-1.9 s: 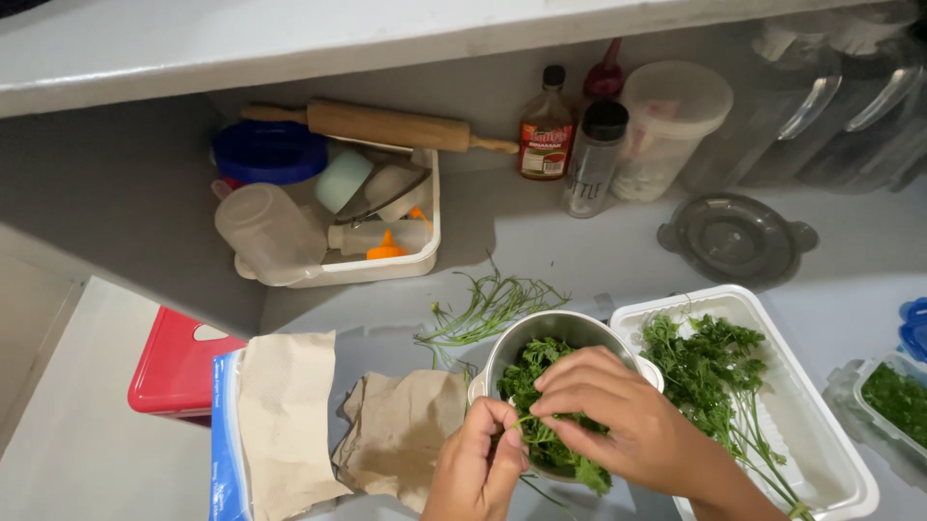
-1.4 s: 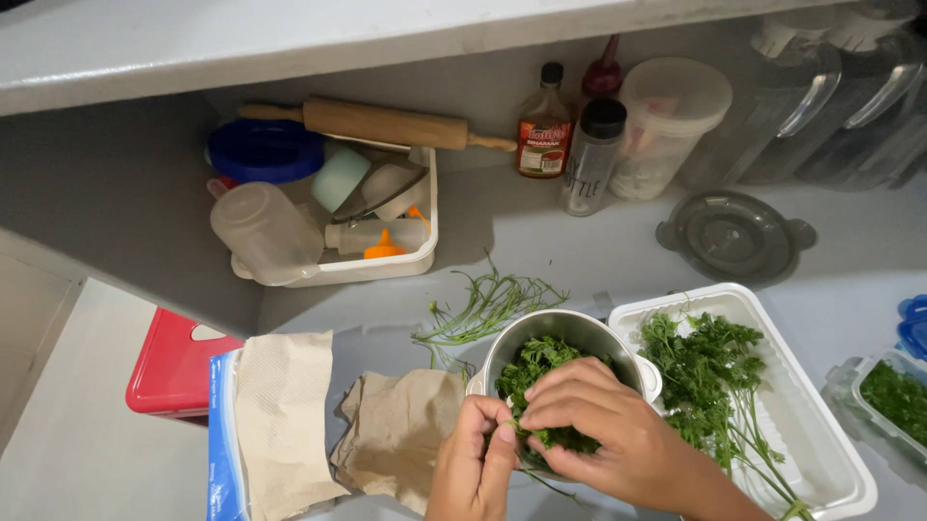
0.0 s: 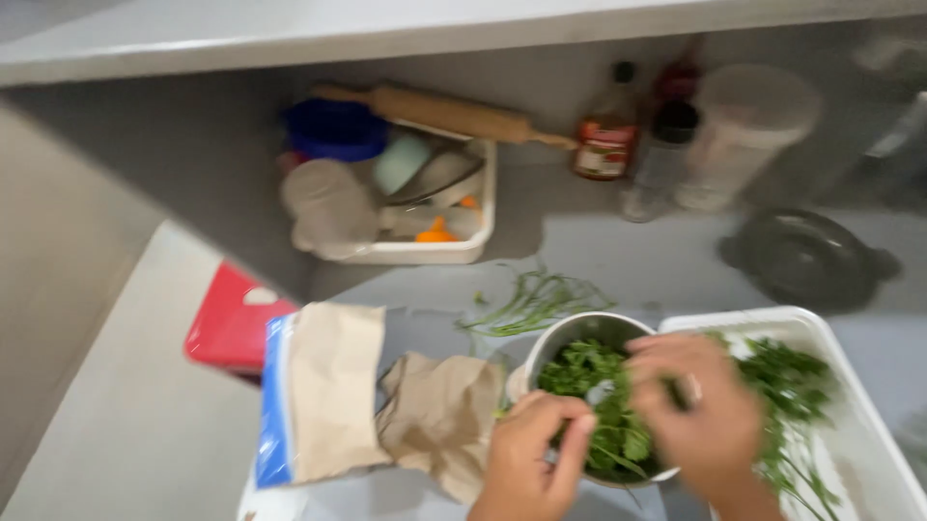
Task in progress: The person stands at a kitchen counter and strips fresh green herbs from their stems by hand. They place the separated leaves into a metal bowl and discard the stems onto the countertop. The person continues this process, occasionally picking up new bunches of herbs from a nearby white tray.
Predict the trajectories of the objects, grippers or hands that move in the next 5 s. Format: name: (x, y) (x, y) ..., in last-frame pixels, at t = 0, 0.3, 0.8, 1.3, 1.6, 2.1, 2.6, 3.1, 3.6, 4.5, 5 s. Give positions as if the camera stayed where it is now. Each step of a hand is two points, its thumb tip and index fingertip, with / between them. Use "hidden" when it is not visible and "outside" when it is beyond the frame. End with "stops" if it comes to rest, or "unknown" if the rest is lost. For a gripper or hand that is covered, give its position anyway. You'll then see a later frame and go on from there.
leafy parsley sprig: (608, 431) (567, 389) (504, 355) (524, 380) (535, 397) (554, 411) (563, 411) (461, 403) (464, 404) (537, 435) (523, 427)
left hand: (583, 416)/(587, 421) (523, 386)/(530, 392) (480, 383)/(489, 373) (514, 434)/(503, 393) (525, 443)/(522, 425) (528, 444)/(531, 435) (547, 449)/(539, 435) (446, 431)/(445, 422) (449, 432)/(454, 427) (521, 459)/(515, 442) (503, 437)/(503, 401)
right hand: (637, 375)/(632, 373) (654, 377)/(646, 360) (561, 428)/(540, 382) (542, 413)/(536, 356) (558, 428)/(557, 361) (587, 421)/(597, 362) (584, 427)/(593, 365) (588, 424)/(587, 363) (527, 467)/(509, 448) (553, 458)/(552, 458) (543, 454)/(556, 453)

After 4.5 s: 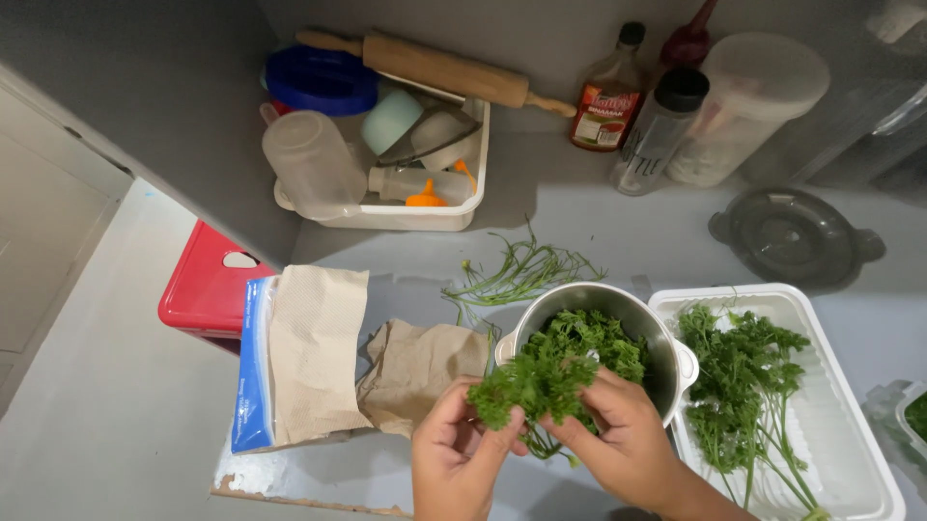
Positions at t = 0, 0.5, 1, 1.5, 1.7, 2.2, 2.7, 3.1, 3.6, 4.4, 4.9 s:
leafy parsley sprig: (533, 391) (520, 383) (540, 396) (566, 410) (582, 383) (563, 373) (572, 358) (577, 360) (586, 352) (581, 344) (578, 350)
left hand: (517, 413)/(511, 398) (501, 391)/(500, 357) (525, 402)/(525, 383) (524, 404)/(499, 333) (549, 409)/(537, 368) (543, 394)/(541, 382) (542, 368)/(547, 359) (561, 368)/(564, 355) (574, 345)/(579, 356) (557, 347)/(570, 347) (560, 358)/(571, 346)
right hand: (548, 413)/(547, 413) (538, 409)/(551, 409) (538, 405)/(544, 403) (536, 409)/(527, 395) (550, 398)/(554, 385) (576, 368)/(570, 355) (608, 361)/(603, 311) (579, 357)/(578, 347) (592, 349)/(594, 340) (659, 291)/(659, 289) (598, 350)/(598, 338)

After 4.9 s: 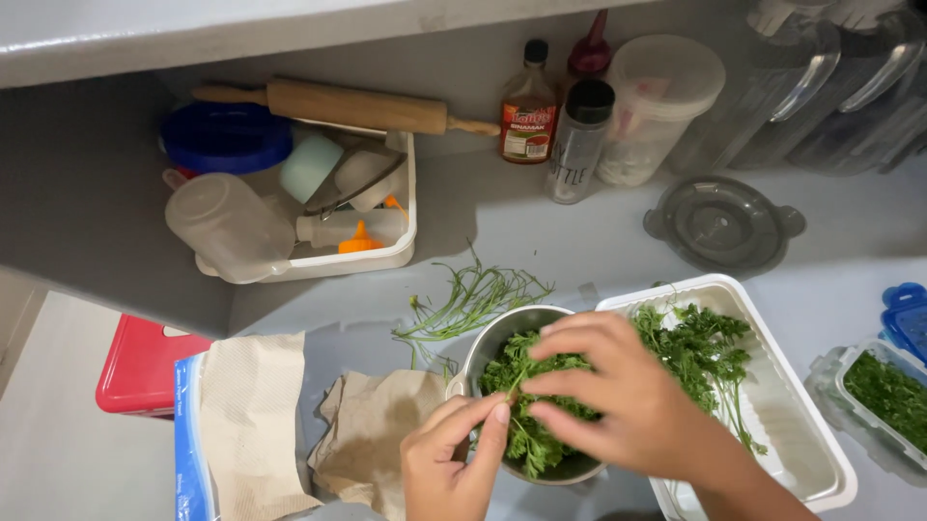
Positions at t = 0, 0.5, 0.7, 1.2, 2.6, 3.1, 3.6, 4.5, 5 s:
leafy parsley sprig: (521, 398) (522, 402) (522, 401) (525, 425) (533, 431) (548, 452) (527, 447) (499, 418) (526, 422)
left hand: (503, 410)/(514, 394) (503, 413)/(511, 400) (499, 413)/(509, 402) (505, 420)/(514, 408) (526, 430)/(523, 431) (531, 439)/(534, 429) (516, 417)/(513, 428) (498, 412)/(500, 411) (514, 429)/(514, 417)
right hand: (536, 401)/(535, 389) (570, 355)/(574, 365) (571, 388)/(566, 367) (533, 384)/(525, 383) (556, 422)/(532, 405) (545, 427)/(532, 417) (529, 425)/(526, 413) (515, 446)/(502, 417) (539, 415)/(527, 405)

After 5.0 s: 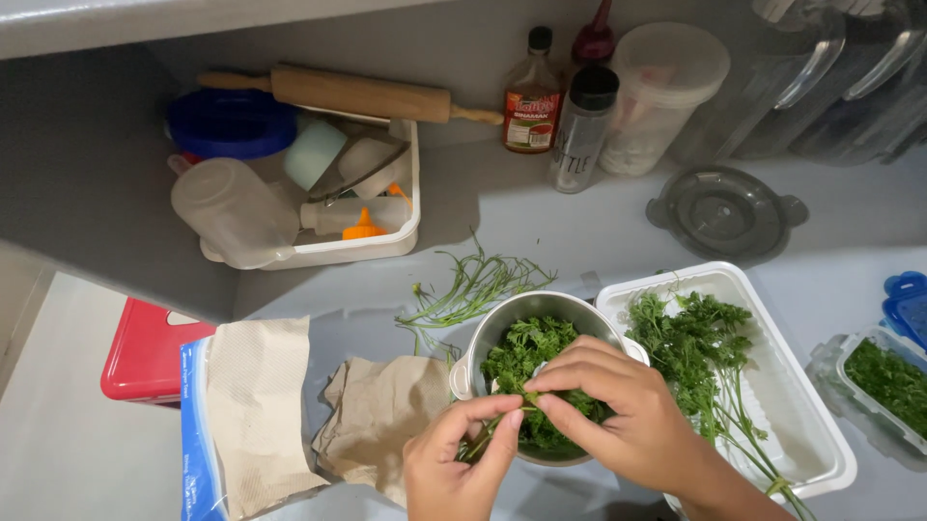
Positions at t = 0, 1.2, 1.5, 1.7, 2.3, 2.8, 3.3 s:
leafy parsley sprig: (527, 408) (542, 418) (539, 426) (539, 429) (517, 396) (392, 406) hidden
left hand: (515, 415)/(515, 404) (512, 414)/(521, 408) (521, 417)/(530, 424) (522, 413)/(532, 423) (501, 396)/(509, 389) (375, 381)/(387, 374) (491, 285)/(478, 246)
right hand: (540, 401)/(528, 391) (568, 395)/(544, 330) (544, 416)/(523, 416) (554, 401)/(537, 404) (533, 406)/(521, 398) (593, 346)/(581, 320) (711, 416)/(743, 396)

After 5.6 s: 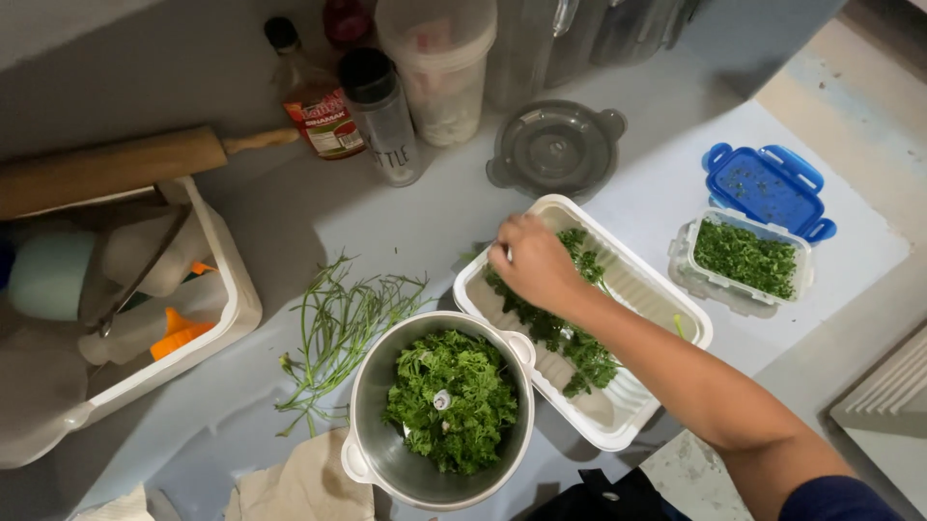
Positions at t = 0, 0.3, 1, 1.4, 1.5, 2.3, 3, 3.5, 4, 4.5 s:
small parsley sprig: (492, 253) (483, 260) (462, 442) (439, 449) (443, 443) (420, 462) (443, 470) (435, 490) (450, 508) (387, 492)
right hand: (498, 246)/(503, 258) (498, 240)/(502, 260) (446, 423)/(477, 434) (470, 407)/(434, 419) (465, 407)/(432, 410) (438, 461)/(411, 436) (444, 466)/(447, 467) (476, 404)/(473, 401) (452, 509)/(447, 510) (460, 406)/(465, 404)

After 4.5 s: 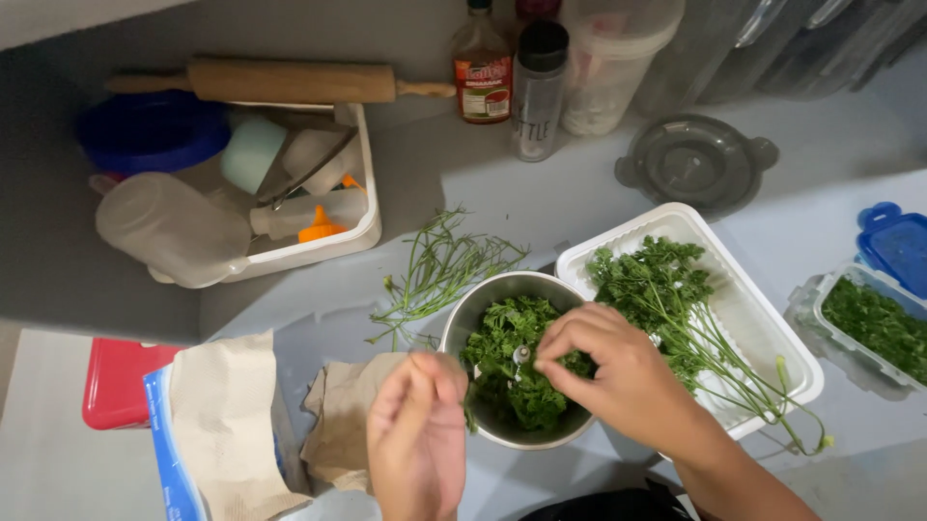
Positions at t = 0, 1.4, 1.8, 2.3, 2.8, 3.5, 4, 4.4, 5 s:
small parsley sprig: (466, 408) (496, 364) hidden hidden hidden hidden hidden hidden hidden
bunch of long-stemmed parsley: (663, 304) (663, 304) (663, 304) (728, 296) (740, 295) (651, 326) stops
long parsley sprig: hidden hidden hidden (699, 283) (713, 259) (725, 278) (517, 367) (565, 448) (538, 493)
left hand: (422, 378)/(442, 388) (468, 364)/(482, 353) (428, 313)/(421, 299) (463, 356)/(470, 332) (553, 417)/(565, 398) (544, 419)/(557, 408) (500, 295)/(538, 255) (543, 435)/(537, 435) (543, 426)/(531, 366)
right hand: (541, 366)/(546, 366) (525, 372)/(522, 366) (597, 362)/(602, 350) (774, 316)/(753, 319) (766, 309)/(763, 279) (811, 320)/(808, 307) (570, 480)/(558, 445) (587, 343)/(557, 298) (530, 458)/(526, 384)

